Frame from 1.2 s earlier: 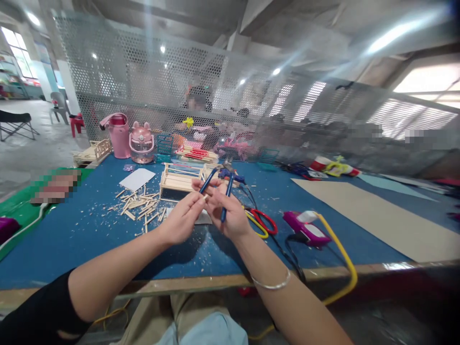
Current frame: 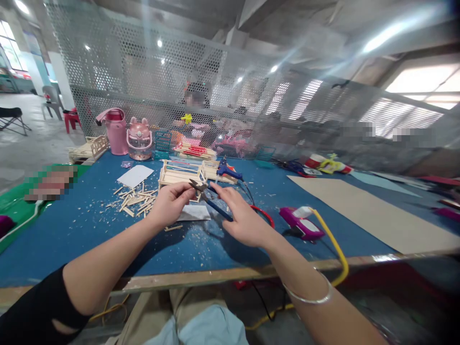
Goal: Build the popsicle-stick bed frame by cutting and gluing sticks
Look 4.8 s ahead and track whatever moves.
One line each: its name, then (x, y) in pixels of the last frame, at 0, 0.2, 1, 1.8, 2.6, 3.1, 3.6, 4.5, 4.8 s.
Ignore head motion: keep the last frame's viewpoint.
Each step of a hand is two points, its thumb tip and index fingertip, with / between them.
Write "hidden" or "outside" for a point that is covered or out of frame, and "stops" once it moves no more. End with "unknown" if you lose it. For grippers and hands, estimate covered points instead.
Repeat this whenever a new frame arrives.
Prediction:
blue-handled cutting pliers: (208, 194) (208, 194) (208, 193) (218, 201) (203, 217) stops
short wooden stick: (195, 189) (195, 189) (196, 190) (183, 189) (192, 196) stops
left hand: (195, 191)/(197, 198) (195, 191)/(197, 198) (195, 192)/(193, 205) (182, 189)/(182, 187) (185, 195)/(183, 197) stops
right hand: (225, 220)/(209, 184) (224, 218)/(208, 185) (225, 211)/(212, 183) (212, 210)/(224, 203) (198, 195)/(200, 196) stops

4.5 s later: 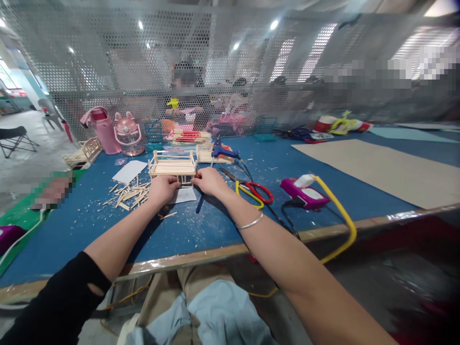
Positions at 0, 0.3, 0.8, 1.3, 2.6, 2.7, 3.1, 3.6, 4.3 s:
blue-handled cutting pliers: (201, 202) (201, 202) (201, 202) (201, 202) (188, 166) (188, 166) (209, 145) (216, 148) (187, 173)
scissors with red and yellow handles: (248, 190) (248, 190) (243, 189) (236, 185) (253, 190) stops
short wooden stick: (186, 184) (186, 184) (183, 185) hidden hidden hidden hidden (188, 174) (173, 169)
left hand: (179, 183)/(180, 184) (179, 183)/(179, 183) (179, 183)/(180, 183) (179, 184)/(180, 184) (175, 164)/(175, 177) (175, 165)/(176, 177) (169, 167)/(175, 168) (183, 173)/(188, 176) (172, 168)/(177, 171)
right hand: (192, 180)/(195, 181) (192, 180)/(195, 182) (229, 171)/(235, 176) (226, 194)/(233, 199) (179, 199)/(173, 170) (181, 199)/(173, 167) (202, 183)/(196, 146) (207, 184)/(196, 148) (202, 189)/(185, 160)

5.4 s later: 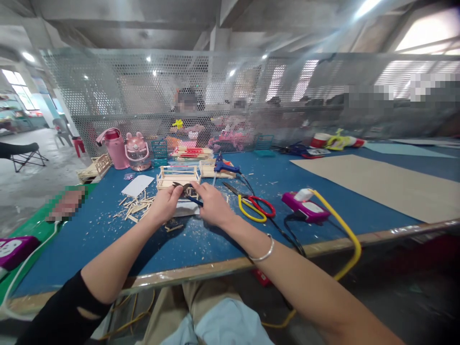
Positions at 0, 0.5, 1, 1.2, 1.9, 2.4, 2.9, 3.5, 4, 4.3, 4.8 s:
blue-handled cutting pliers: (189, 192) (188, 189) (222, 190) (218, 196) (196, 208) stops
scissors with red and yellow handles: (250, 204) (250, 204) (250, 204) (250, 204) (242, 202) (241, 209) (181, 211) (177, 208) stops
left hand: (181, 186)/(182, 199) (182, 184)/(180, 197) (183, 185)/(184, 190) (187, 189)/(187, 195) (187, 191)/(188, 192) stops
right hand: (202, 205)/(190, 183) (202, 202)/(191, 179) (226, 198)/(229, 188) (219, 203)/(225, 196) (247, 208)/(246, 200) (239, 210)/(239, 194) (196, 217)/(201, 198) (193, 214)/(197, 197) (193, 214)/(197, 195) (192, 216)/(197, 193) (192, 210)/(196, 196)

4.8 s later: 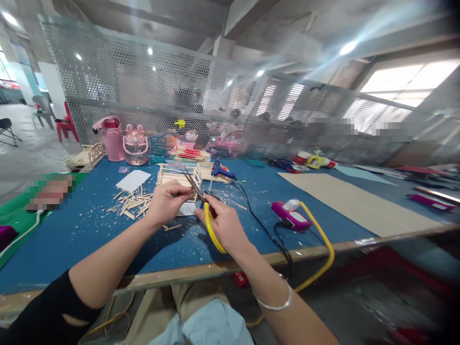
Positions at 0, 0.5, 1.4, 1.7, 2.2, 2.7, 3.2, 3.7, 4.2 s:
left hand: (193, 194)/(195, 193) (191, 195)/(197, 193) (192, 195)/(196, 195) (193, 195)/(196, 193) (185, 183)/(187, 191) (187, 193)/(194, 190) stops
right hand: (195, 211)/(198, 197) (192, 218)/(200, 194) (193, 223)/(199, 192) (192, 220)/(198, 193) (194, 209)/(202, 190) (190, 216)/(199, 194) (191, 214)/(199, 192) stops

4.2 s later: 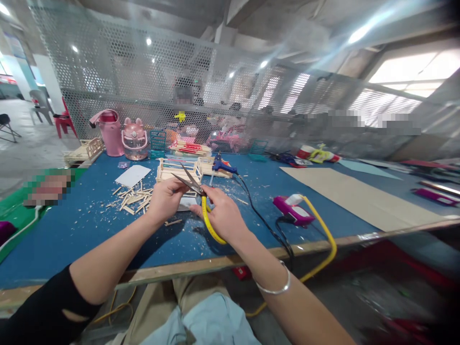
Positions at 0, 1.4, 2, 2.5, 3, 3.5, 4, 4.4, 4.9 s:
scissors with red and yellow handles: (204, 200) (229, 181) (224, 186) (218, 201) (221, 204) (248, 205) (254, 202) (264, 203) (264, 203)
left hand: (184, 188)/(194, 187) (197, 187)/(193, 187) (192, 186)/(192, 185) (193, 190)/(195, 188) (195, 193)/(197, 193) (181, 187)/(181, 188) stops
right hand: (191, 206)/(198, 187) (200, 184)/(201, 177) (198, 199)/(203, 182) (196, 208)/(201, 192) (196, 211)/(199, 196) (246, 210)/(246, 201) (235, 192)/(237, 190) (201, 193)/(203, 192) (196, 190)/(198, 188)

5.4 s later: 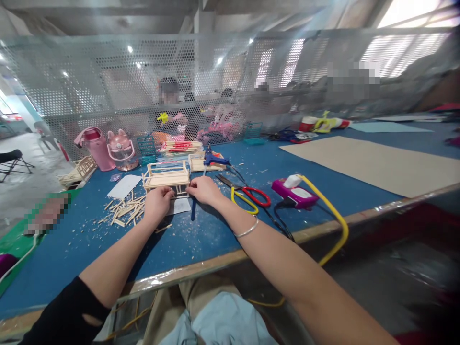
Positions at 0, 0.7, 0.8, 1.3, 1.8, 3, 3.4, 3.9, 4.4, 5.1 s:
short wooden stick: (181, 193) (183, 195) (183, 196) (183, 194) (183, 194) (184, 186) (183, 190) (179, 184) (170, 185) (172, 183)
left hand: (172, 191)/(173, 195) (174, 194)/(176, 197) (174, 194)/(176, 197) (175, 196)/(176, 199) (175, 196)/(176, 198) (175, 185)/(177, 186) (176, 184)/(179, 181) (169, 183)/(167, 184) (164, 177)/(166, 176) (172, 187)/(172, 186)
right hand: (188, 188)/(189, 191) (191, 191)/(191, 193) (191, 192)/(191, 194) (190, 192)/(190, 194) (191, 192)/(191, 194) (191, 180)/(193, 188) (179, 177)/(174, 178) (177, 170)/(177, 172) (183, 164)/(182, 167) (177, 182)/(174, 183)

